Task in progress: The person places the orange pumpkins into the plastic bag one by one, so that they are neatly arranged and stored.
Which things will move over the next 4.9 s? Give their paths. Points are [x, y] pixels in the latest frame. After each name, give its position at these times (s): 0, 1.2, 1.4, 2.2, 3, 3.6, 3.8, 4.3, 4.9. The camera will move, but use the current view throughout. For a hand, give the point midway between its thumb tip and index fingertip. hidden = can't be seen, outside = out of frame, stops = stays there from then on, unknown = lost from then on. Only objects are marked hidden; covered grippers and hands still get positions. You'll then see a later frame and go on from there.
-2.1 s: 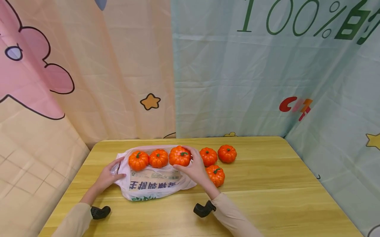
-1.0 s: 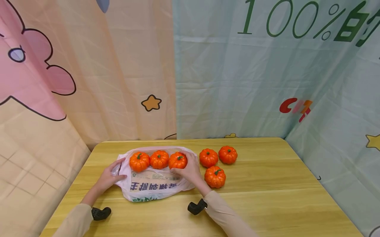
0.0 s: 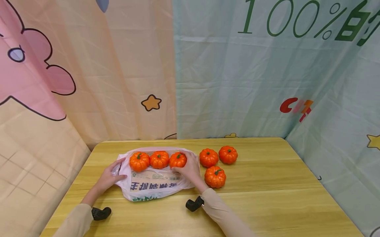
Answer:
right hand: [174, 161] [177, 159] [178, 159] [178, 159] [194, 161] [215, 165] [219, 169] [217, 177] [215, 178]

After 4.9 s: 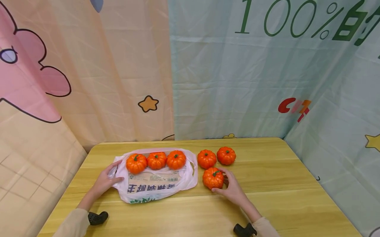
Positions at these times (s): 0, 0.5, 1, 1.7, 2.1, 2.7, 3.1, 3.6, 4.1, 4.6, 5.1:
small orange pumpkin: [213, 178] [213, 178] [213, 178] [209, 178] [203, 177] [188, 175] [177, 175] [163, 175] [153, 176] [144, 178] [141, 180]
right hand: [214, 179] [213, 179] [212, 178] [209, 178] [202, 177] [187, 176] [176, 175] [162, 176] [150, 176] [142, 179] [138, 181]

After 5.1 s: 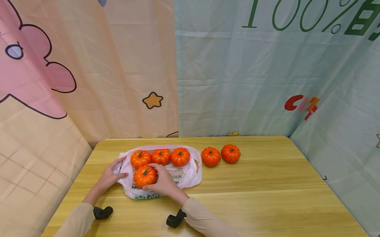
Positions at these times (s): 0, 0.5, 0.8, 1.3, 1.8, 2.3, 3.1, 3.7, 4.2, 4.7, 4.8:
right hand: [143, 177] [140, 179] [139, 179] [138, 179] [139, 180] [144, 178] [161, 176] [180, 174] [200, 175] [224, 174] [230, 172]

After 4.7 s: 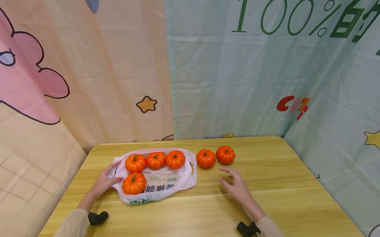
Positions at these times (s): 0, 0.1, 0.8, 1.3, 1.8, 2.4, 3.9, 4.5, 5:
right hand: [219, 175] [224, 173] [230, 158] [228, 153] stops

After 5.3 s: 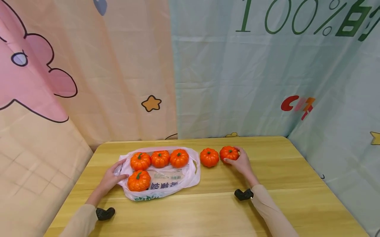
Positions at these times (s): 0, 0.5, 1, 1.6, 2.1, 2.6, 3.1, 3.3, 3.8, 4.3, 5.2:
small orange pumpkin: [229, 155] [229, 155] [229, 150] [219, 149] [205, 151] [191, 157] [176, 164] [171, 167] [167, 172] [164, 176] [162, 178]
right hand: [229, 153] [230, 153] [229, 149] [218, 148] [204, 152] [189, 157] [174, 164] [169, 167] [164, 172] [160, 176] [158, 178]

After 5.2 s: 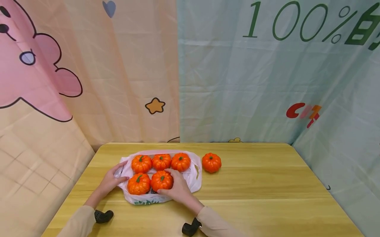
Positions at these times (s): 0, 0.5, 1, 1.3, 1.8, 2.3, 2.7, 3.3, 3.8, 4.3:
right hand: [159, 181] [160, 183] [161, 183] [162, 183] [175, 180] [193, 172] [206, 164] [213, 160] stops

